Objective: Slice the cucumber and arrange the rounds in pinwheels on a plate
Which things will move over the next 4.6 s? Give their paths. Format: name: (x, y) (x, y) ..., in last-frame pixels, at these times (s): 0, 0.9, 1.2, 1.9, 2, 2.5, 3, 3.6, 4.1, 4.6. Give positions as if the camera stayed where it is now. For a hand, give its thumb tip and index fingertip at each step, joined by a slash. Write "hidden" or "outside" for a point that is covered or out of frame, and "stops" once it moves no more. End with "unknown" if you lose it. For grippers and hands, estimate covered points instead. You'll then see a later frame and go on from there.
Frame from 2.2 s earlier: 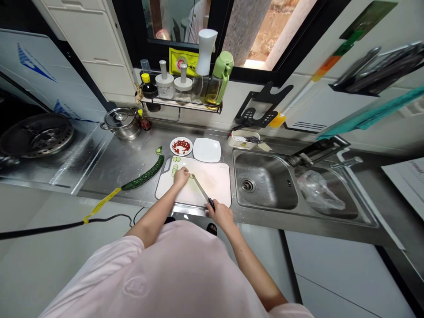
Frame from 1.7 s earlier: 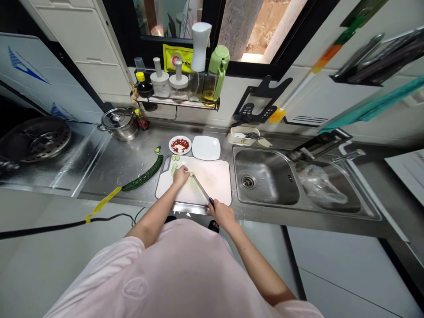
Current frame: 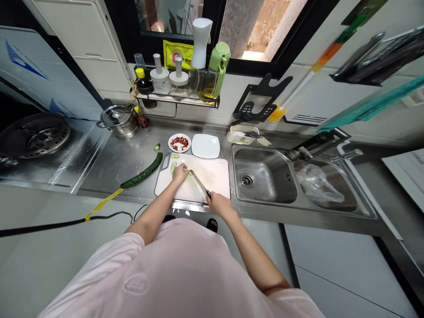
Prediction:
kitchen knife with black handle: (201, 184) (204, 188) (203, 187) (201, 185) (201, 185) (203, 189) (207, 190) (211, 182) (209, 183) (207, 182)
left hand: (188, 171)/(187, 169) (187, 171)/(187, 169) (187, 171)/(187, 169) (188, 171)/(187, 169) (188, 171)/(187, 169) (187, 171)/(187, 169) (188, 172)/(188, 170) (191, 174)/(190, 170) (190, 174)/(191, 172) (185, 176)/(183, 177)
right hand: (208, 196)/(211, 198) (211, 201)/(214, 204) (210, 200)/(213, 203) (207, 197)/(210, 199) (208, 198)/(211, 200) (210, 202)/(214, 204) (212, 203)/(216, 206) (211, 196)/(214, 198) stops

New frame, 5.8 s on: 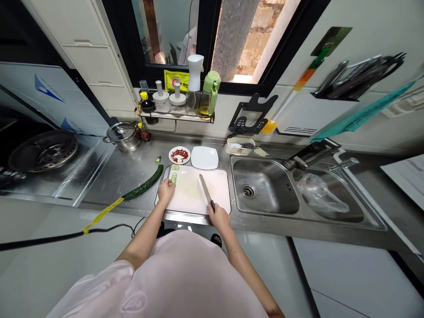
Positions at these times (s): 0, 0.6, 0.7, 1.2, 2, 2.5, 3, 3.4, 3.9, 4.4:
kitchen knife with black handle: (207, 192) (207, 192) (207, 191) (206, 191) (207, 191) (206, 192) (201, 198) stops
round cucumber slice: (177, 167) (177, 167) (177, 167) (177, 167) (190, 180) (190, 183) stops
left hand: (172, 184)/(172, 183) (176, 170)/(175, 166) (176, 169)/(175, 165) (176, 168)/(176, 166) (188, 180)/(189, 178) stops

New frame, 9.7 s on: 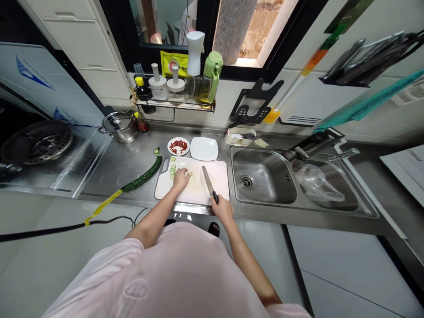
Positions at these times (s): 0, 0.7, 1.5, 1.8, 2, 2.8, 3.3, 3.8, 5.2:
round cucumber slice: (190, 174) (190, 176) (178, 178) (173, 176) stops
round cucumber slice: (173, 159) (173, 159) (173, 159) (173, 159) (173, 159) (173, 159) (173, 159) (173, 159) (191, 172)
left hand: (188, 174)/(187, 171) (188, 175)/(189, 174) (178, 178)/(177, 178) (171, 178)/(171, 178) (170, 178)/(170, 177) (170, 179)/(171, 179) (172, 161)/(172, 157) (173, 160)/(172, 157) (188, 171)/(189, 170)

